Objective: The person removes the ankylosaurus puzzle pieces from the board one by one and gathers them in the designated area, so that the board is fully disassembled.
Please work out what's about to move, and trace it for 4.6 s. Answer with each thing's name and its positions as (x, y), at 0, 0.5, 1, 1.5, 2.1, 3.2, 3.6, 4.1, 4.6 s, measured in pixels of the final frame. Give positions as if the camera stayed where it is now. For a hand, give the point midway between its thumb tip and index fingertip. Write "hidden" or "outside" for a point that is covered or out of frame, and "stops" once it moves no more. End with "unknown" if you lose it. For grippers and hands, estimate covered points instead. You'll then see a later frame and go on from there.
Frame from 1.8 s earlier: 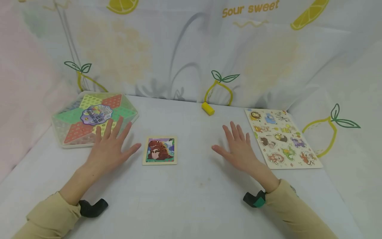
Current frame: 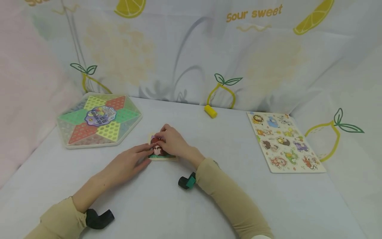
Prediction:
purple and dark red corner puzzle piece: (155, 141) (155, 141) (155, 141) (155, 140) (155, 140) (156, 136) (165, 130) (187, 131) (188, 134)
right hand: (152, 140) (151, 140) (152, 140) (151, 140) (151, 139) (150, 136) (160, 129) (182, 129) (185, 132)

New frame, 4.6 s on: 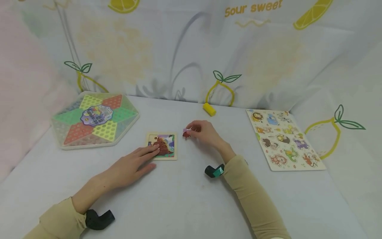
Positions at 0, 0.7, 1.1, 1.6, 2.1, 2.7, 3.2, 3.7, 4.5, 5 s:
right hand: (183, 131) (181, 135) (181, 136) (181, 136) (181, 136) (181, 136) (181, 136) (164, 127) (159, 138) (158, 139)

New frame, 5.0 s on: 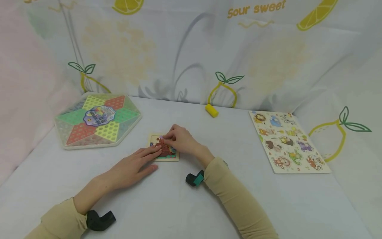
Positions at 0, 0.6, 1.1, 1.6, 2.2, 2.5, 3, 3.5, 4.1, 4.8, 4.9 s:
purple and red-brown edge puzzle piece: (163, 139) (164, 139) (164, 139) (164, 137) (164, 138) (163, 138) (165, 135) (194, 129) (200, 134) (198, 137) (198, 137)
right hand: (159, 140) (160, 140) (161, 140) (160, 139) (160, 141) (158, 139) (162, 137) (190, 129) (198, 132) (197, 135) (197, 135)

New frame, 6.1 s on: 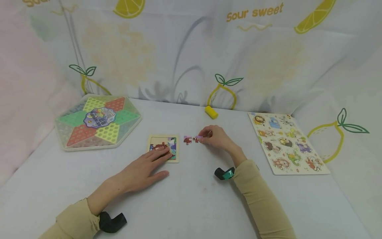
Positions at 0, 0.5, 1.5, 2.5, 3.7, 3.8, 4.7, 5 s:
right hand: (196, 138) (197, 138) (173, 135) (166, 144) stops

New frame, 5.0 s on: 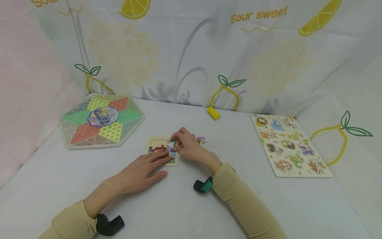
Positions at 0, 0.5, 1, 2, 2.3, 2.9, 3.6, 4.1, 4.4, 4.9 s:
purple, white and green corner puzzle piece: (172, 144) (172, 143) (172, 143) (172, 143) (200, 130) (217, 139) (216, 140) stops
right hand: (168, 145) (168, 145) (168, 145) (169, 140) (197, 129) (216, 137) (214, 138) stops

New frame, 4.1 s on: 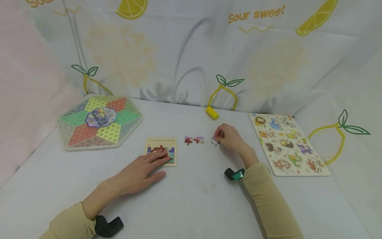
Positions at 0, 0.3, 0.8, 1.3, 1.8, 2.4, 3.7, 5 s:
right hand: (212, 139) (212, 139) (212, 139) (212, 139) (211, 139) (152, 144) (149, 147) (149, 147)

